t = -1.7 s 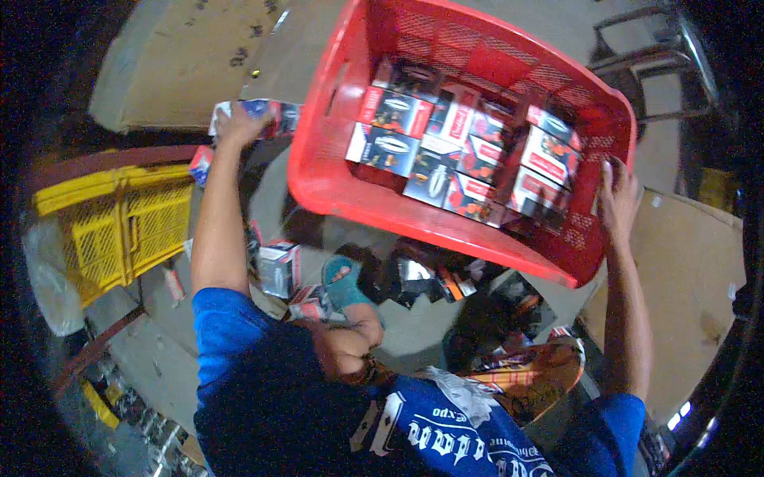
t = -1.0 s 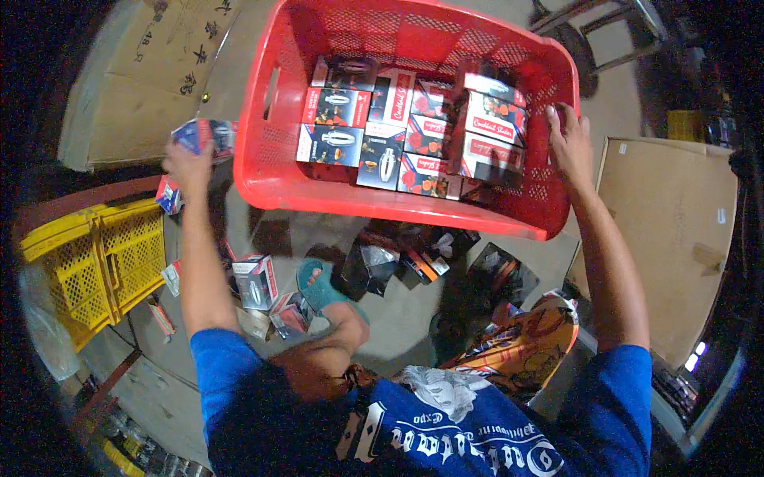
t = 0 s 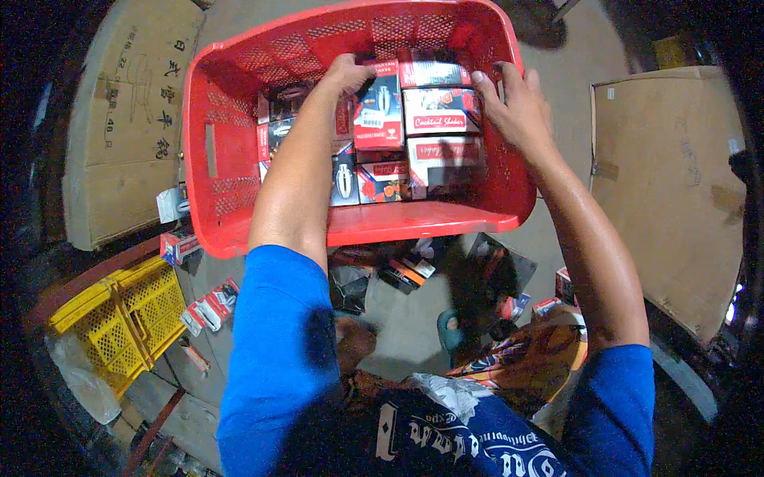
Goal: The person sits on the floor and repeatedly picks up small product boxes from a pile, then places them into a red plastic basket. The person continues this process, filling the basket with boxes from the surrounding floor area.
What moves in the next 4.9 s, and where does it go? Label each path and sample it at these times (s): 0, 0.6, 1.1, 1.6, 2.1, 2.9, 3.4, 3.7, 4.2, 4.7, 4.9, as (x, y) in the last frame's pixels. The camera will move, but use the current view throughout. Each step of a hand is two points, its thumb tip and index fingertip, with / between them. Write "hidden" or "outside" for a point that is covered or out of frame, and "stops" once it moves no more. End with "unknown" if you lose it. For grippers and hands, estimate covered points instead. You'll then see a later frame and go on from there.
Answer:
red and blue cocktail shaker box: (378, 107) (375, 102) (325, 98) (153, 263) (210, 260) stops
red, white and blue cocktail shaker box: (180, 247) (180, 247) (180, 247) (180, 247) (180, 247) (188, 241) (219, 197) (281, 130) (368, 79) (378, 78) (378, 78)
left hand: (379, 73)/(359, 64) (399, 94)/(342, 64) (331, 90)/(285, 51) (156, 272)/(144, 263) (234, 261)/(212, 264) (198, 248)/(175, 237) (99, 258)/(69, 239) (261, 145)/(251, 91) (359, 91)/(330, 78) (299, 149)/(282, 95) (169, 244)/(156, 240)
right hand: (475, 78)/(502, 68) (482, 79)/(505, 69) (497, 75)/(510, 61) (530, 70)/(517, 49) (533, 70)/(541, 50) (558, 87)/(560, 69) (522, 79)/(532, 61) (486, 83)/(497, 70) (474, 87)/(492, 76) (503, 81)/(514, 68) (509, 79)/(522, 59)

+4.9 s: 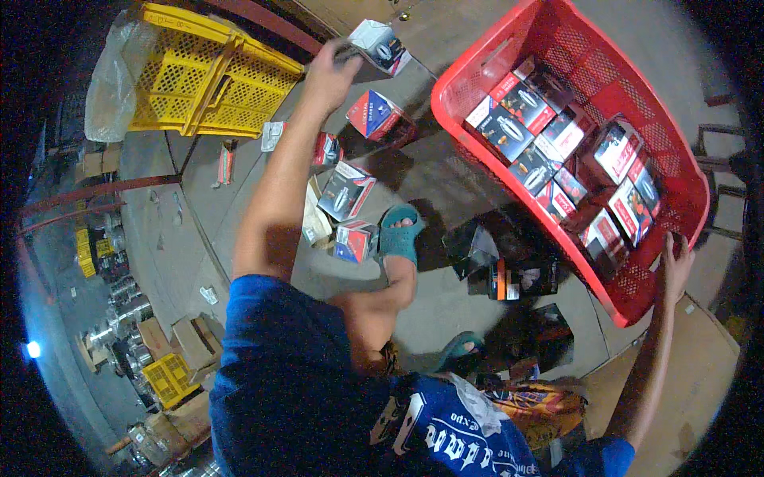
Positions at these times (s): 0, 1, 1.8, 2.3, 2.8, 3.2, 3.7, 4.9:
red and blue cocktail shaker box: (380, 117) (375, 110) (368, 132) (376, 131) (279, 40) (580, 182) (570, 195) (580, 196)
left hand: (368, 60)/(351, 44) (368, 118)/(339, 95) (329, 127)/(299, 109) (371, 142)/(353, 104) (240, 41)/(217, 20) (608, 155)/(612, 145) (599, 171)/(595, 152) (315, 136)/(288, 125)

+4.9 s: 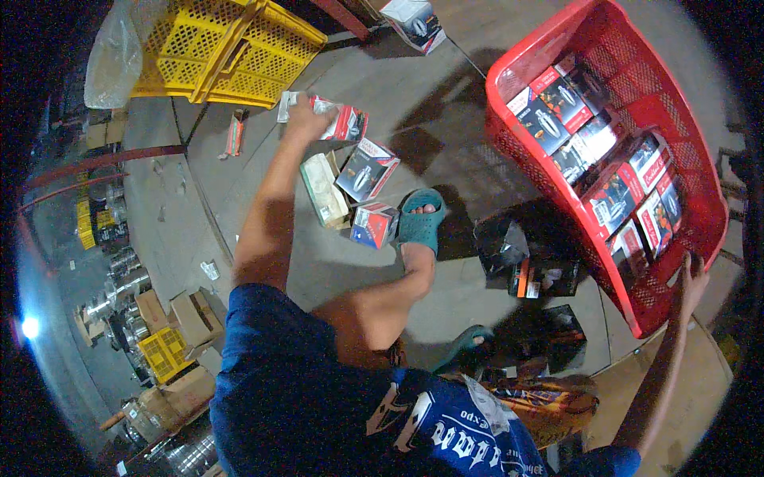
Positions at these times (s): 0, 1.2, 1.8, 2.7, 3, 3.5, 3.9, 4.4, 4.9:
red and teal cocktail shaker box: (339, 120) (608, 92) (601, 106) (617, 101) stops
red and teal cocktail shaker box: (292, 107) (292, 107) (292, 107) (316, 110) outside (592, 115) (585, 122) (600, 123) (600, 123)
white and dark gray shaker box: (413, 23) (413, 23) (413, 23) (413, 23) (413, 23) (413, 23) (413, 23) (424, 24) (404, 1)
left hand: (339, 110)/(308, 97) (608, 78)/(580, 61) (606, 105)/(577, 60) (310, 105)/(278, 91) outside (584, 94)/(566, 80) (562, 102)/(557, 92) (423, 10)/outside outside

